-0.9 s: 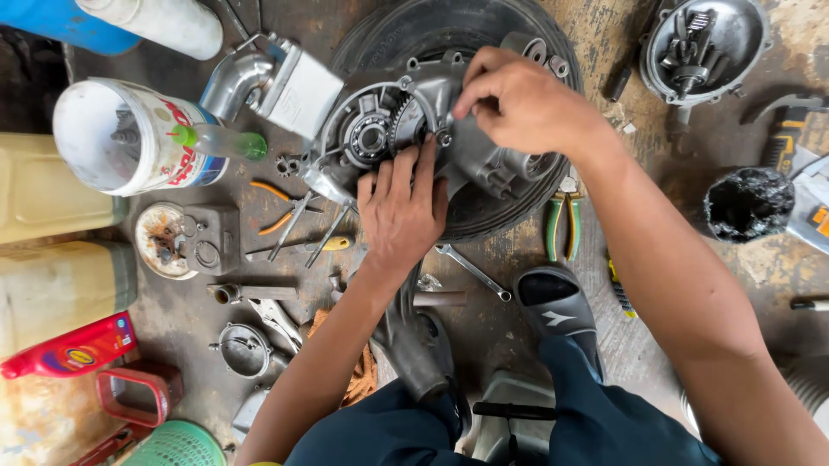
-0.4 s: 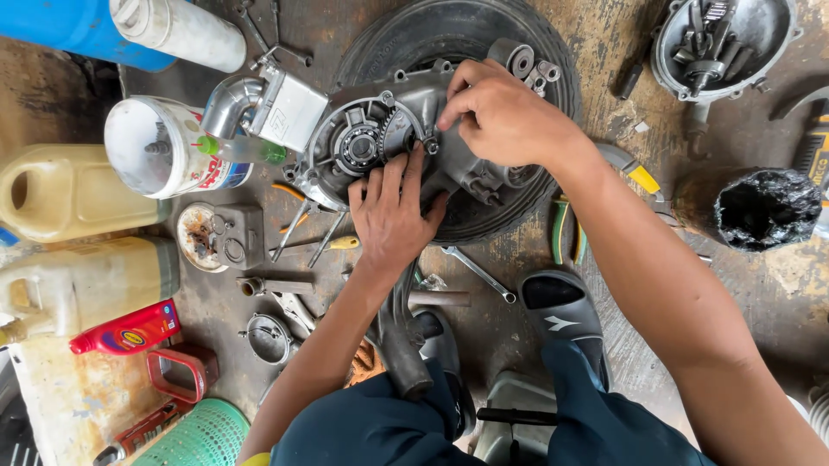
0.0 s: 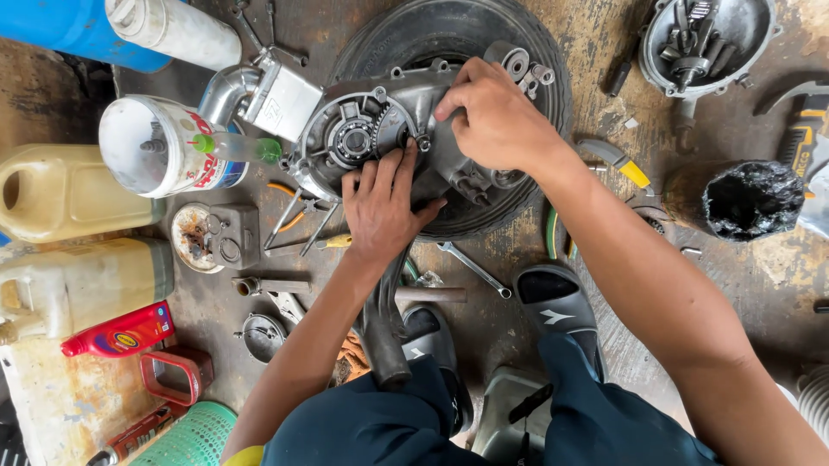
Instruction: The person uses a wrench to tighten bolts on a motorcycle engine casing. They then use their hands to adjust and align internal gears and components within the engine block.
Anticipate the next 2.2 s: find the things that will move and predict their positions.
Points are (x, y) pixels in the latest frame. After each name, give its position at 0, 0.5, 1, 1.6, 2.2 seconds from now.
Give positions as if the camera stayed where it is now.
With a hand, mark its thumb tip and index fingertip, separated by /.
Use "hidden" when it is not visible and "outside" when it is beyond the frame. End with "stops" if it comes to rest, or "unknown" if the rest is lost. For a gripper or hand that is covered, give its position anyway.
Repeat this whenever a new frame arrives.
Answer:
right hand: (465, 119)/(444, 123) (458, 130)/(436, 132) (455, 134)/(429, 134) (449, 134)/(433, 130) (446, 139)/(432, 133)

